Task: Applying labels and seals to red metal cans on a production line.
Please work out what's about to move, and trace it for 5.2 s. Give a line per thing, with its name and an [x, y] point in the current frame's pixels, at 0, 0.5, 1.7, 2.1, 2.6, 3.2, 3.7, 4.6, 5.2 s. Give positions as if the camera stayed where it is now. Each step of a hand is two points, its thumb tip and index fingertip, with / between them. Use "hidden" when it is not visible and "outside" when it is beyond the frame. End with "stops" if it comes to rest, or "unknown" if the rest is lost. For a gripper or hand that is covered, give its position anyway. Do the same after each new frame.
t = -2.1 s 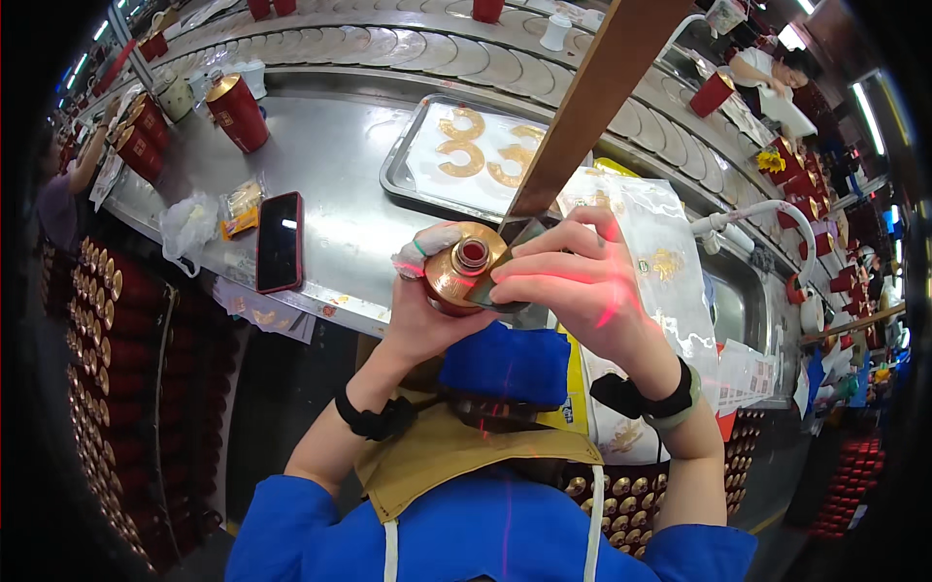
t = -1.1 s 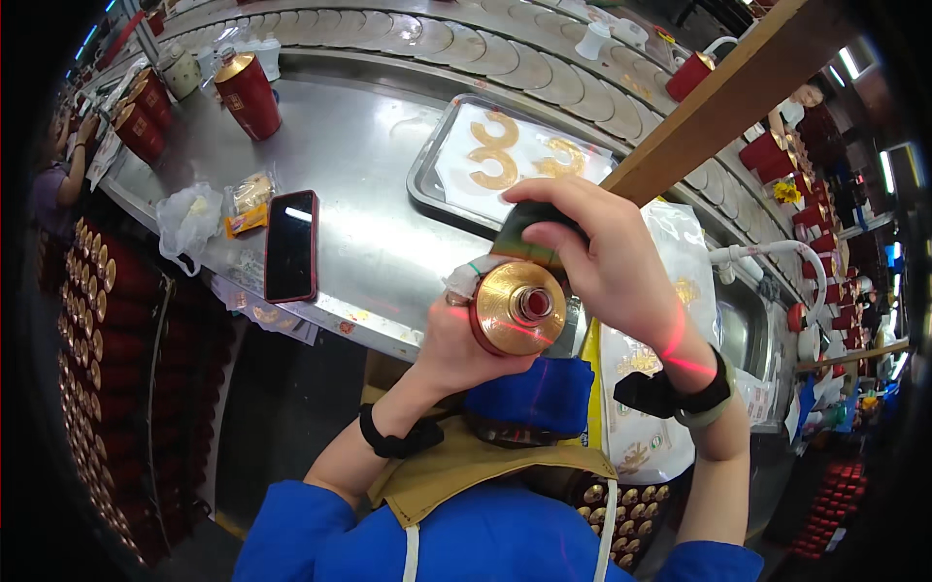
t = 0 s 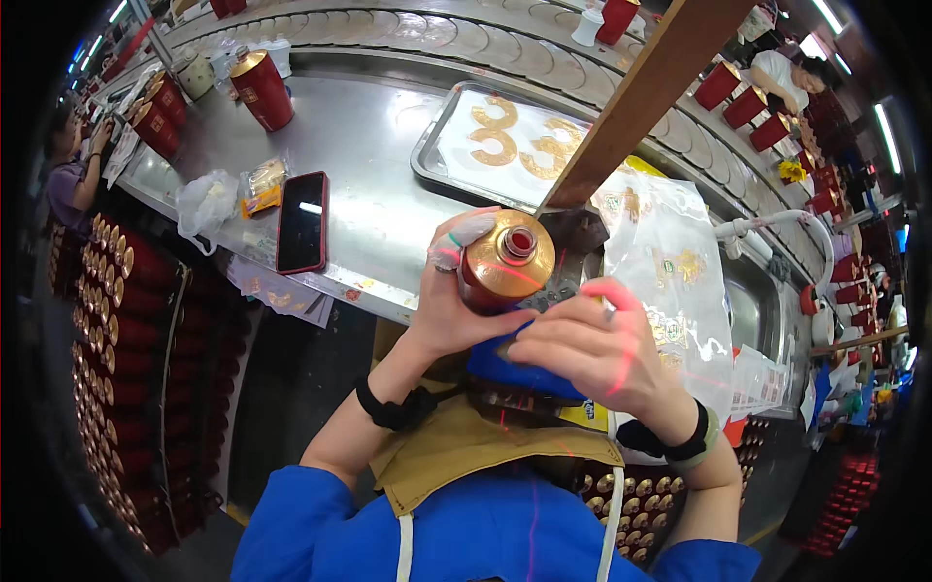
red bottle with gold top: [504, 265] [502, 261] [580, 335] [590, 357] [577, 359] [567, 312] [560, 309] stops
dark green scraper: [515, 346] [543, 296] hidden hidden hidden hidden hidden hidden hidden
left hand: [527, 306]/[491, 224] [515, 308]/[489, 215] [579, 368]/[574, 268] [572, 395]/[577, 294] [561, 303]/[578, 295] [577, 313]/[552, 239] [561, 344]/[535, 264] [538, 332]/[523, 260] [543, 339]/[527, 259]
right hand: [549, 342]/[532, 332] [564, 312]/[546, 301] [552, 403]/[641, 308] [546, 428]/[645, 339] [563, 396]/[640, 315] [573, 327]/[623, 275] [559, 349]/[598, 289] [737, 300]/[734, 294] [713, 274]/[718, 265]

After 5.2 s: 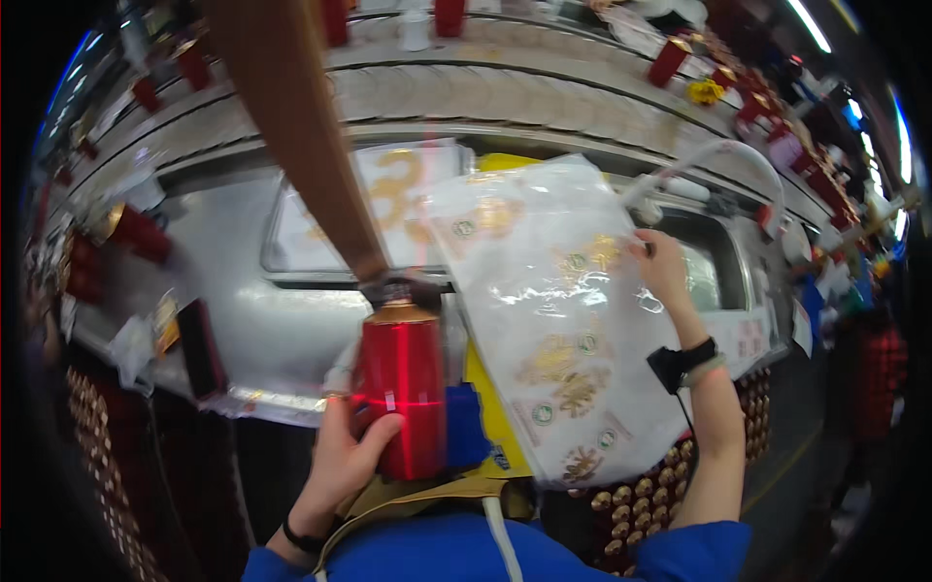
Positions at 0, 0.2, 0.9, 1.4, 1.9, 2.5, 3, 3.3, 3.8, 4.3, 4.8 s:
dark green scraper: hidden hidden [580, 374] [480, 328] [470, 349] [469, 358] [470, 354] stops
gold character decal label: [597, 255] [617, 245] [407, 420] [402, 397] [403, 393] [400, 392] [404, 393] [397, 396] stops
left hand: [399, 420]/[358, 343] [405, 419]/[362, 344] [396, 398]/[391, 340] [426, 441]/[375, 347] [422, 447]/[374, 351] unknown
right hand: [634, 248]/[637, 234] [634, 242]/[645, 244] [531, 357]/[512, 334] [434, 332]/[431, 292] [417, 350]/[438, 310] [415, 352]/[438, 312] [416, 348]/[439, 310] [427, 344]/[438, 304] [422, 344]/[440, 296] unknown

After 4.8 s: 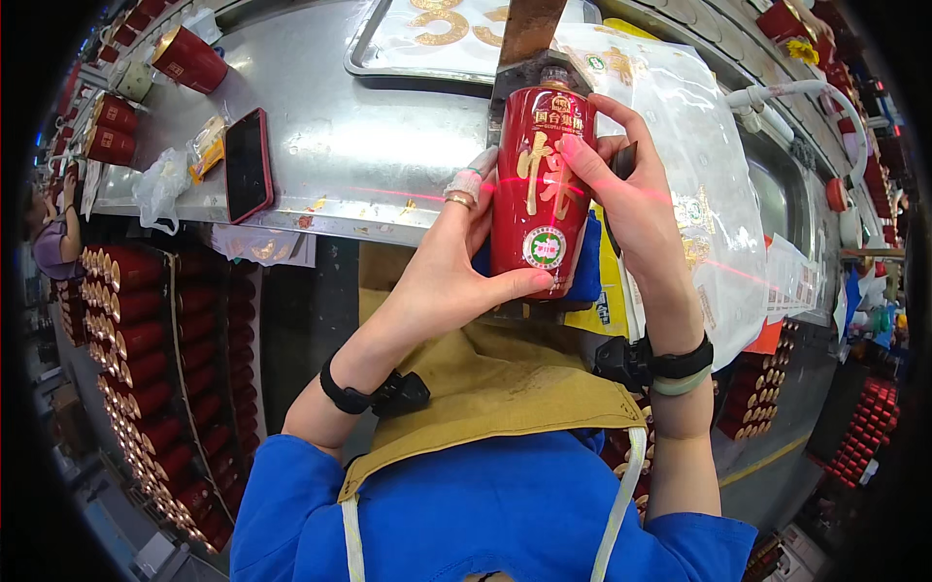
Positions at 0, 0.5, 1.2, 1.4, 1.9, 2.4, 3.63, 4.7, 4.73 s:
dark green scraper: [622, 166] [617, 210] [552, 341] [553, 340] [555, 337] [637, 246] hidden [616, 133] [618, 136]
right hand: [562, 144]/[586, 106] [616, 152]/[616, 121] [557, 324]/[559, 296] [558, 322]/[561, 293] [558, 320]/[562, 292] [624, 192]/[614, 179] [592, 211]/[559, 171] [562, 136]/[581, 111] [573, 126]/[589, 101]

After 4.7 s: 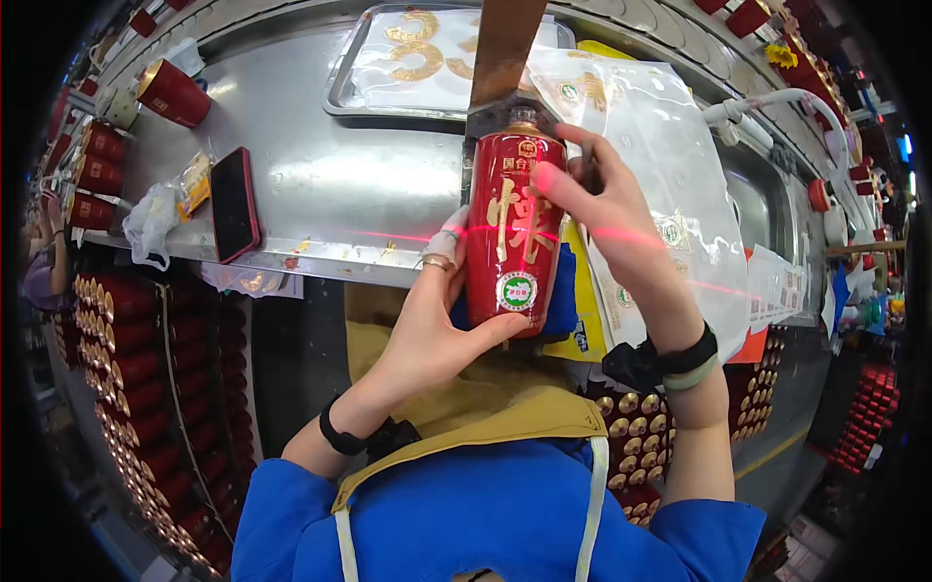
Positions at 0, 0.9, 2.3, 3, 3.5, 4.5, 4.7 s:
red bottle with gold top: [515, 230] [516, 232] [517, 230] [520, 233] [490, 298] [525, 233] [524, 232]
dark green scraper: [590, 172] [500, 357] [585, 302] [601, 254] [633, 204] [504, 303] [511, 294]
gold character decal label: [520, 224] [520, 226] [523, 222] [552, 227] [539, 296] [560, 223] [553, 227]
left hand: [524, 322]/[467, 210] [428, 331]/[430, 218] [502, 326]/[474, 230] [506, 321]/[467, 227] outside/[713, 372] [516, 345]/[478, 212] [509, 317]/[472, 220]
right hand: [544, 168]/[562, 135] [546, 360]/[534, 345] [587, 296]/[603, 269] [603, 240]/[620, 218] [647, 197]/[660, 165] [545, 253]/[525, 246] [580, 180]/[559, 171]

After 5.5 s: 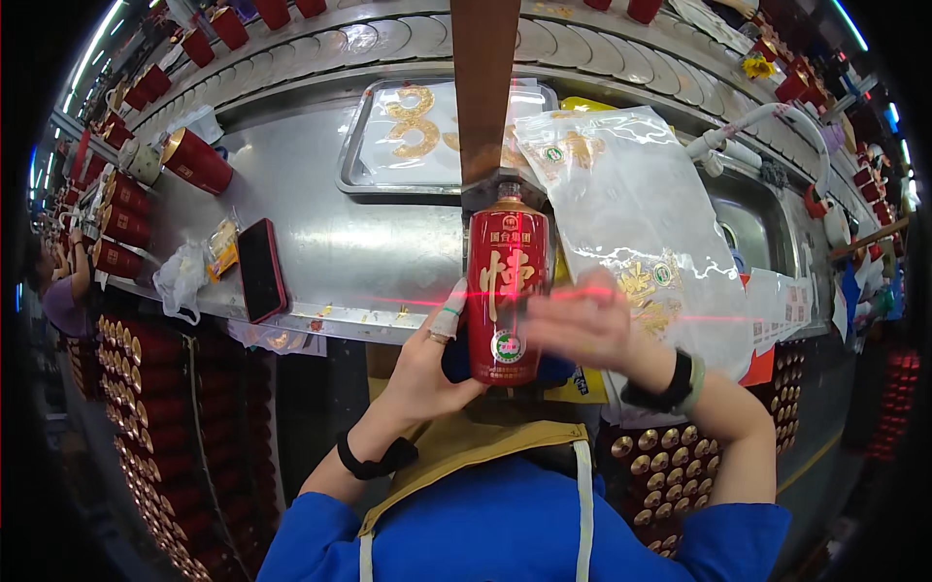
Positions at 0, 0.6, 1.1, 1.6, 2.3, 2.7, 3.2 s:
dark green scraper: [524, 317] [511, 181] [543, 381] [564, 350] [581, 270] [559, 190] [517, 161]
gold character decal label: [508, 284] [510, 284] [509, 283] [505, 296] [510, 287] [506, 288] [532, 283]
left hand: [492, 373]/[463, 283] [496, 369]/[467, 278] [481, 341]/[465, 274] [490, 382]/[486, 309] [497, 264]/[497, 200] [495, 414]/[457, 268] [500, 372]/[459, 287]
right hand: [547, 313]/[524, 319] [518, 197]/[510, 181] [545, 385]/[548, 371] [571, 345]/[582, 322] [581, 269]/[577, 246] [563, 196]/[552, 178] [535, 179]/[523, 165]

